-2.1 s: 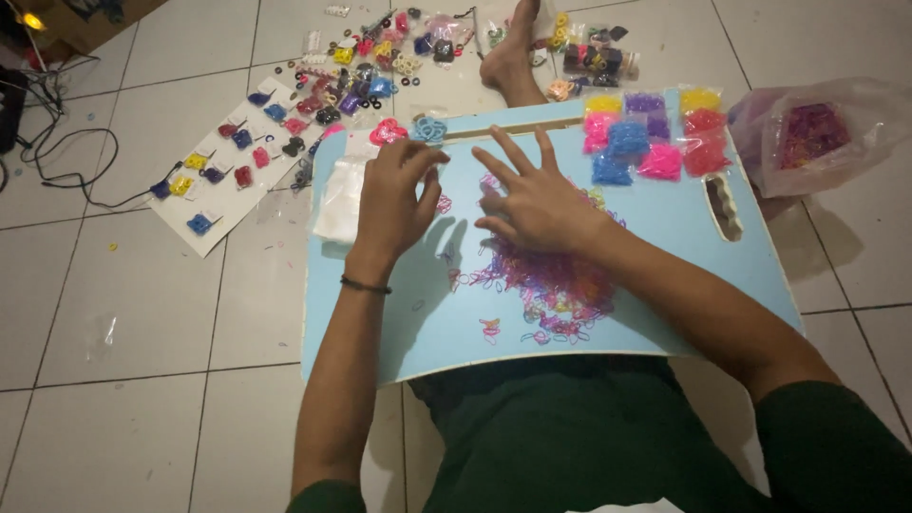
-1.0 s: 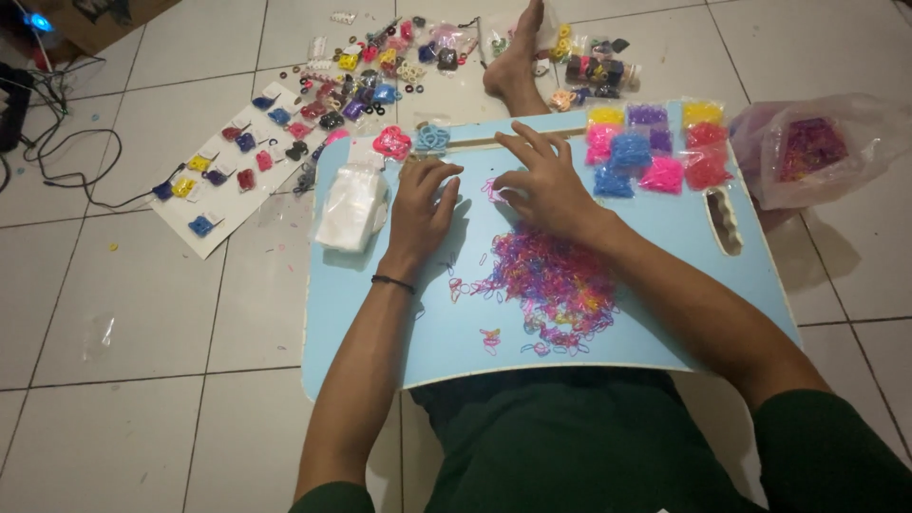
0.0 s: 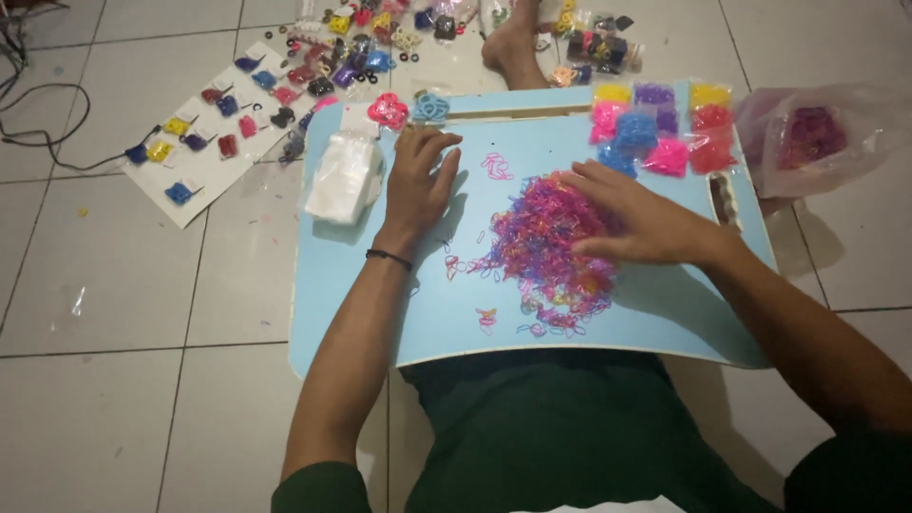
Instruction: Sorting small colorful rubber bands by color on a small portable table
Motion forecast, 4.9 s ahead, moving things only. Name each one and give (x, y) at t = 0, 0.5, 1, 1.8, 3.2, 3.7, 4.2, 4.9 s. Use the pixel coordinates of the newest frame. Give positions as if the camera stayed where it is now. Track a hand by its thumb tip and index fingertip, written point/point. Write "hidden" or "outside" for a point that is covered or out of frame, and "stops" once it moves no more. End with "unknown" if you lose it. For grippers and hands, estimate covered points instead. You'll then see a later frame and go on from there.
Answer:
left hand: (456, 154)/(462, 141) (455, 150)/(461, 139) (457, 154)/(462, 140) (453, 149)/(459, 137) (445, 140)/(457, 123) (446, 143)/(455, 125) (450, 144)/(459, 126) (458, 150)/(467, 135)
right hand: (571, 253)/(559, 178) (539, 260)/(530, 182) (527, 280)/(505, 208) (527, 263)/(502, 239) (551, 261)/(529, 206) (558, 220)/(545, 184) (541, 230)/(517, 193) (547, 242)/(527, 206)

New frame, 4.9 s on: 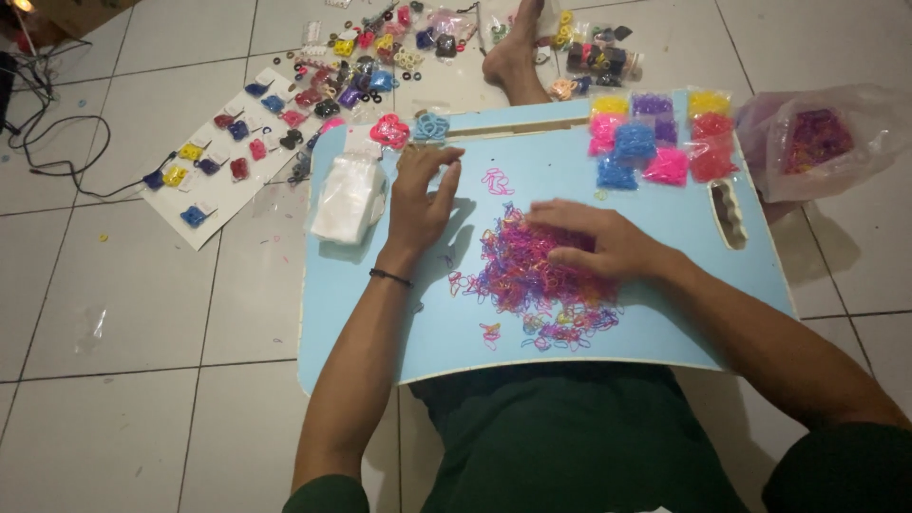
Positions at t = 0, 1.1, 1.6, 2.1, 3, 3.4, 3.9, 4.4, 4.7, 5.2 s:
left hand: (459, 168)/(467, 153) (483, 237)/(492, 240) (483, 230)/(501, 222) (478, 207)/(504, 197) (493, 218)/(523, 209) (484, 209)/(497, 211) (445, 202)/(454, 201) (438, 207)/(456, 210) (452, 215)/(481, 206) (441, 213)/(466, 209)
right hand: (549, 255)/(528, 220) (537, 293)/(512, 258) (537, 290)/(515, 238) (545, 260)/(532, 216) (542, 261)/(528, 225) (543, 258)/(531, 225) (544, 254)/(534, 224) stops

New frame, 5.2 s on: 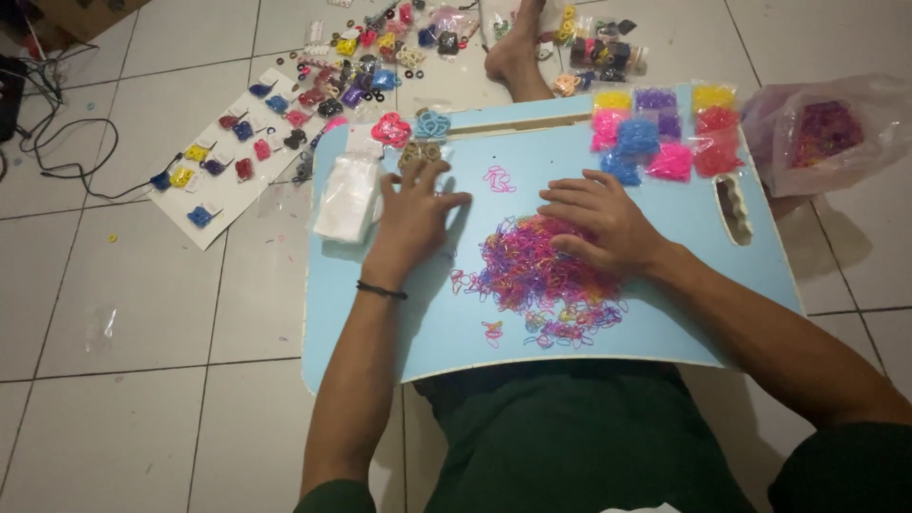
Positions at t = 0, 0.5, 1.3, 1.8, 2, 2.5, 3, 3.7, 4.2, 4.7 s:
left hand: (441, 208)/(465, 203) (435, 191)/(436, 189) (473, 225)/(498, 227) (471, 220)/(500, 219) (468, 218)/(495, 217) (464, 207)/(493, 195) (448, 200)/(477, 194) (485, 192)/(491, 184) (467, 197)/(486, 194) (451, 199)/(482, 164)

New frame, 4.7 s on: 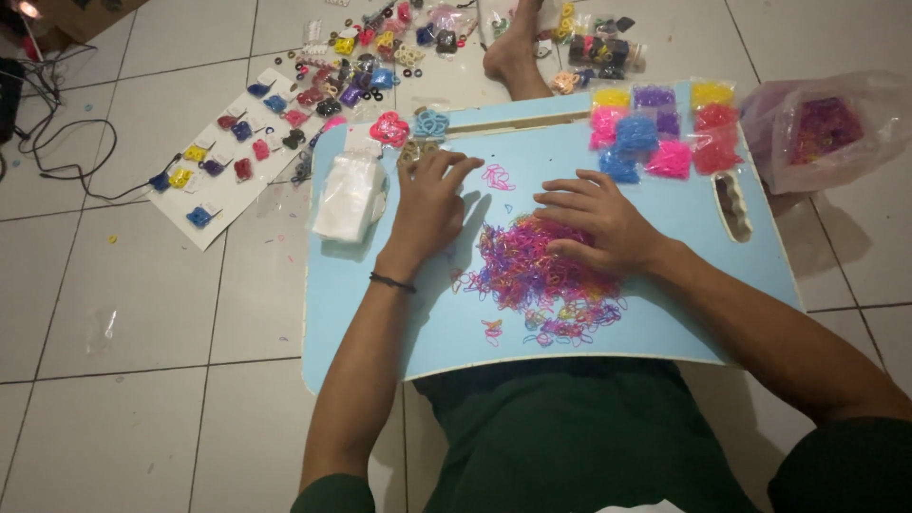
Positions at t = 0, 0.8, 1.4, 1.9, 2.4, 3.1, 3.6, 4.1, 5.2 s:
left hand: (449, 196)/(480, 161) (435, 296)/(460, 274) (435, 285)/(440, 268) (446, 270)/(440, 271) (445, 198)/(435, 186) (457, 212)/(458, 188) (238, 310)/(231, 295) (385, 437)/(355, 432) (316, 421)/(285, 417)
right hand: (544, 249)/(530, 215) (544, 248)/(533, 215) (545, 247)/(535, 217) (545, 246)/(535, 215) (548, 245)/(538, 211) (548, 242)/(537, 209) (615, 217)/(600, 184) (774, 363)/(792, 369) (807, 356)/(796, 363)

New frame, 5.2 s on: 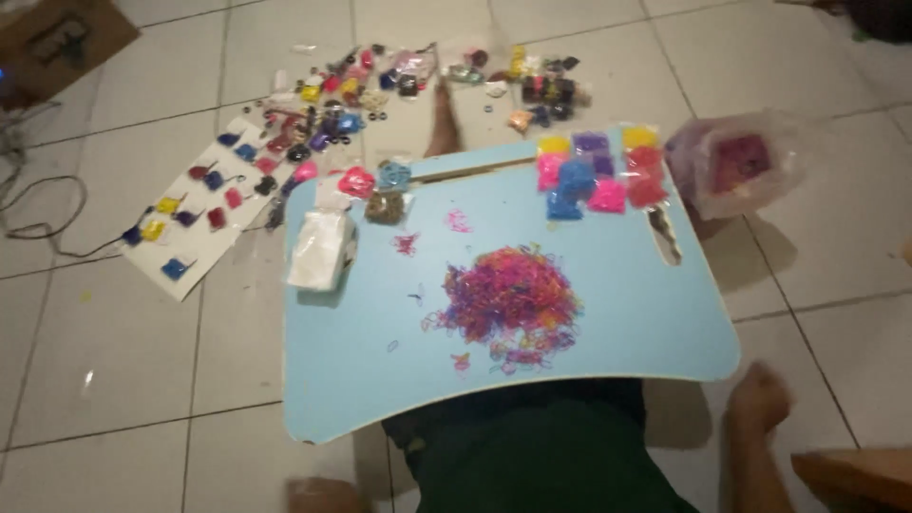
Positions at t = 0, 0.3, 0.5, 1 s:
left hand: (305, 455)/(274, 452) (178, 386)/(174, 366) (364, 271)/(366, 255) (489, 295)/(488, 251)
right hand: (762, 366)/(753, 373) (855, 240)/(857, 224) (663, 220)/(659, 206) (534, 305)/(523, 236)

